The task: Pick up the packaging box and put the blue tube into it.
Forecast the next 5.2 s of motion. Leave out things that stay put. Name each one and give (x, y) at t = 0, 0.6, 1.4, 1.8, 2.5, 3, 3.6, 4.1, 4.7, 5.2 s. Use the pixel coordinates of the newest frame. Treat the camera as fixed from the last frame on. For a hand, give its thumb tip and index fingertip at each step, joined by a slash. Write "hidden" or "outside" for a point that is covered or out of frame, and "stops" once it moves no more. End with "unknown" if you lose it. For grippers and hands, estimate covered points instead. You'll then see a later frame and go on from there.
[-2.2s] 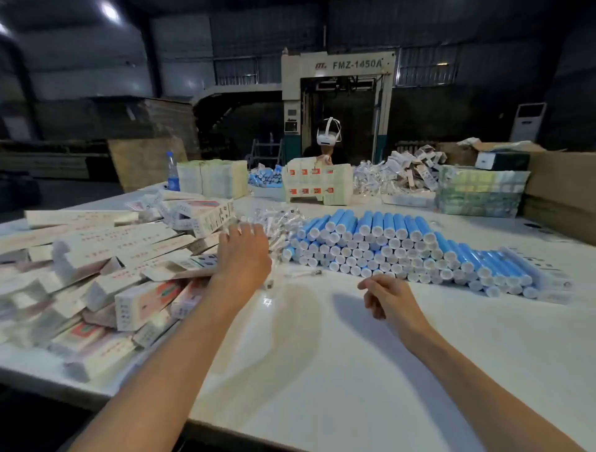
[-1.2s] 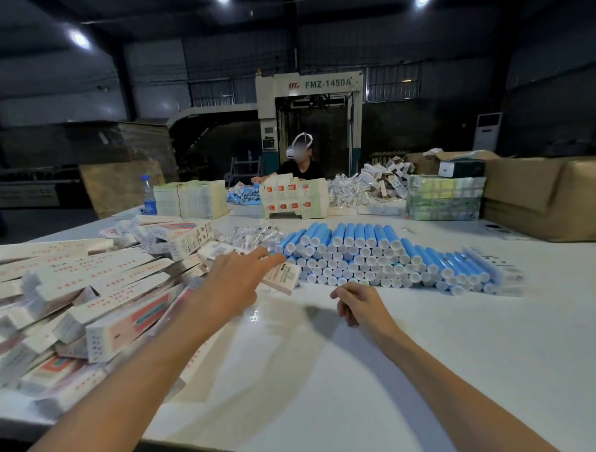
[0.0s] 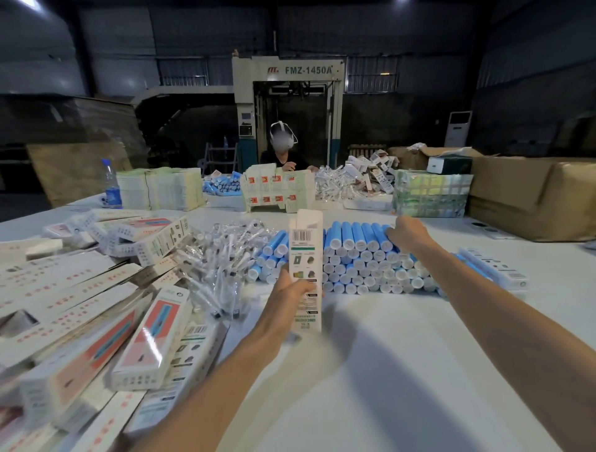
white and pink packaging box: (305, 273) (330, 291) (276, 273) (223, 255) (322, 287) (343, 305) (336, 300) (343, 310) (348, 318) (349, 321)
blue tube: (392, 234) (374, 197) hidden hidden hidden hidden hidden hidden hidden hidden
wrapped white brush head: hidden hidden hidden hidden (362, 252) (346, 225) hidden hidden hidden hidden
left hand: (314, 284)/(309, 262) (340, 291)/(328, 282) (280, 275)/(275, 273) (224, 259)/(217, 259) (328, 292)/(313, 280) (356, 310)/(335, 293) (343, 303)/(328, 285) (351, 312)/(331, 250) (362, 320)/(339, 256) (363, 320)/(341, 256)
right hand: (391, 229)/(398, 235) (372, 198)/(411, 164) (318, 247)/(314, 239) (243, 293)/(245, 282) (369, 233)/(378, 225) (340, 224)/(350, 215) (342, 280)/(348, 248) (346, 282)/(351, 254) (364, 246)/(366, 240) (363, 248)/(356, 251)

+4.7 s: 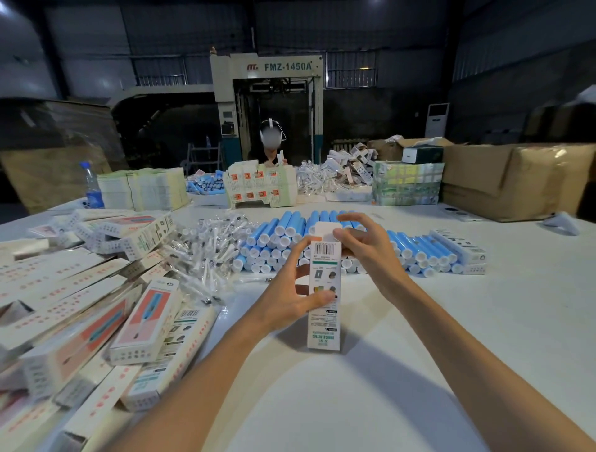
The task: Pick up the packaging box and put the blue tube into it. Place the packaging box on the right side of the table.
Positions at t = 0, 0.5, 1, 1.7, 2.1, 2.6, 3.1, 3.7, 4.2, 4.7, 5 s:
white and pink packaging box: (324, 293) (322, 295) (325, 295) (322, 299) (320, 301) (356, 293) outside outside outside outside hidden
left hand: (336, 293)/(314, 238) (336, 293)/(316, 238) (336, 292)/(312, 236) (334, 296)/(314, 239) (331, 296)/(312, 244) (339, 291)/(316, 245) (461, 345)/(470, 340) (487, 353)/(485, 369) (479, 346)/(478, 368) (457, 351)/(457, 354) (339, 317)/(339, 321)
right hand: (335, 228)/(338, 223) (334, 229)/(329, 233) (330, 237)/(328, 236) (331, 243)/(324, 242) (327, 250)/(322, 242) (354, 266)/(341, 265) (586, 331)/(582, 312) outside outside (539, 264)/(540, 260) (342, 279)/(340, 284)

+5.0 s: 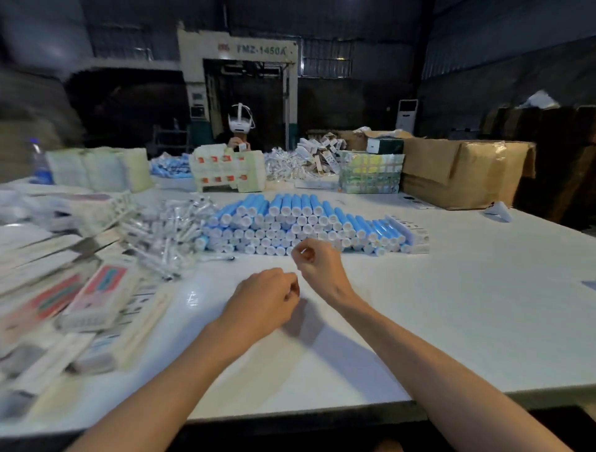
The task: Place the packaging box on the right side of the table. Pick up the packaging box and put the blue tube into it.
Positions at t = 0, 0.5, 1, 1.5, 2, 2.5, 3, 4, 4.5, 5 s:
white and pink packaging box: (130, 326) (125, 325) (196, 282) (238, 260) (250, 256) (248, 255) (245, 259) (153, 243) (166, 240) (211, 240)
blue tube: hidden hidden hidden hidden (315, 205) (273, 165) (260, 185) hidden hidden hidden
left hand: (291, 288)/(292, 292) (167, 298)/(139, 295) (230, 267)/(194, 242) (250, 223)/(250, 237) (251, 240)/(248, 231) (256, 233)/(247, 223) (253, 231)/(247, 220) (139, 225)/(131, 222) (150, 220)/(146, 218) (207, 220)/(211, 218)
right hand: (297, 255)/(295, 259) (257, 279)/(254, 286) (263, 267)/(259, 273) (322, 187)/(330, 200) (315, 199)/(322, 201) (268, 171)/(299, 134) (256, 198)/(261, 152) (171, 253)/(168, 256) (200, 254)/(205, 242) (260, 222)/(263, 221)

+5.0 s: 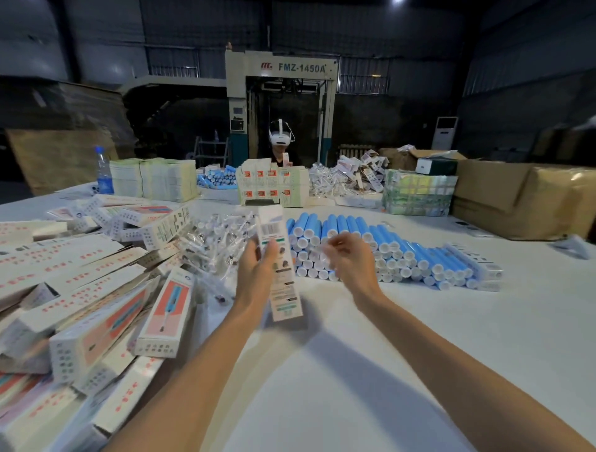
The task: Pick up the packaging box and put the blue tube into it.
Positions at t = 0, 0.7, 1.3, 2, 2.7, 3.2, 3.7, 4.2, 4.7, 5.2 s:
white and pink packaging box: (279, 266) (329, 295) (325, 293) (323, 290) (337, 291) (346, 301) (343, 301) (342, 302) stops
wrapped white brush head: (321, 250) (329, 228) (340, 218) hidden hidden hidden hidden hidden hidden hidden
left hand: (272, 242)/(275, 240) (335, 269)/(325, 252) (332, 266)/(320, 250) (331, 263)/(310, 227) (346, 266)/(337, 240) (351, 275)/(344, 248) (352, 272)/(343, 244) (355, 274)/(336, 235) (351, 273)/(340, 241) (352, 273)/(341, 237)
right hand: (324, 247)/(327, 246) (332, 228)/(327, 209) (332, 222)/(342, 204) (333, 261)/(337, 235) (346, 255)/(343, 248) (363, 238)/(361, 236) (354, 237)/(353, 240) (358, 247)/(357, 249) (354, 248)/(348, 243) (356, 248)/(352, 247)

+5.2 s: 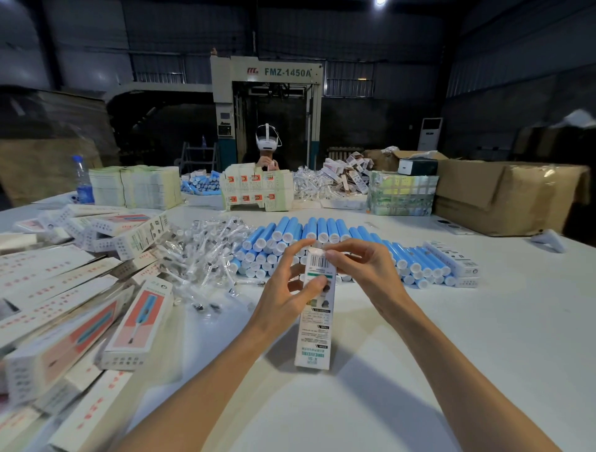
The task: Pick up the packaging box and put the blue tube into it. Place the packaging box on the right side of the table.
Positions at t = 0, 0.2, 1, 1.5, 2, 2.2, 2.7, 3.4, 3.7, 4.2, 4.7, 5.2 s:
white and pink packaging box: (317, 309) (316, 313) (315, 314) (312, 322) (315, 322) (327, 305) (530, 337) outside outside outside hidden hidden
white and pink packaging box: (139, 322) (139, 322) (139, 322) (139, 322) (139, 322) (139, 322) (139, 322) (139, 322) (139, 322) (139, 322) (139, 322) (142, 309)
left hand: (324, 276)/(314, 241) (324, 277)/(316, 253) (323, 277)/(311, 252) (311, 259)/(307, 252) (312, 262)/(310, 256) (310, 254)/(310, 245) (400, 327)/(416, 324) (460, 364)/(472, 372) (456, 363)/(476, 371) (446, 362)/(453, 367) (262, 330)/(267, 324) (164, 306)/(154, 285)
right hand: (328, 250)/(324, 250) (326, 256)/(322, 252) (319, 260)/(315, 252) (317, 262)/(312, 256) (318, 263)/(313, 262) (333, 252)/(313, 252) (510, 332)/(518, 329) outside outside (552, 285)/(552, 279) (284, 300)/(286, 309) (296, 303)/(292, 311)

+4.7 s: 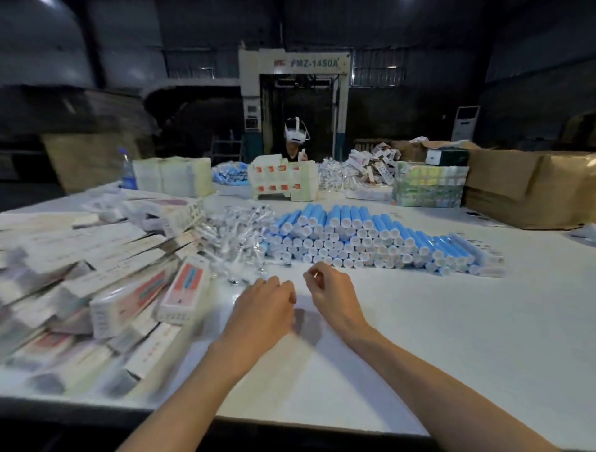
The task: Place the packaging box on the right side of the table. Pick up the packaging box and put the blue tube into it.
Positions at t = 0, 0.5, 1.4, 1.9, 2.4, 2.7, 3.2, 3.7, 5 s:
white and pink packaging box: (185, 289) (185, 277) (325, 265) (298, 258) (317, 266) (315, 267) (320, 274) (300, 267) (314, 270)
blue tube: hidden hidden hidden (389, 223) (381, 196) (356, 185) (341, 204) hidden hidden
left hand: (287, 300)/(292, 296) (203, 276)/(194, 258) (325, 251)/(332, 253) (297, 247)/(300, 244) (321, 262)/(318, 253) (321, 261)/(319, 254) (326, 263)/(327, 258) (299, 253)/(305, 253) (319, 263)/(311, 254)
right hand: (306, 277)/(308, 285) (318, 280)/(314, 287) (396, 213)/(408, 228) (392, 217)/(398, 224) (370, 204)/(389, 180) (341, 193)/(385, 146) (333, 204)/(346, 172) (321, 212)/(323, 208) (343, 197)/(342, 183)

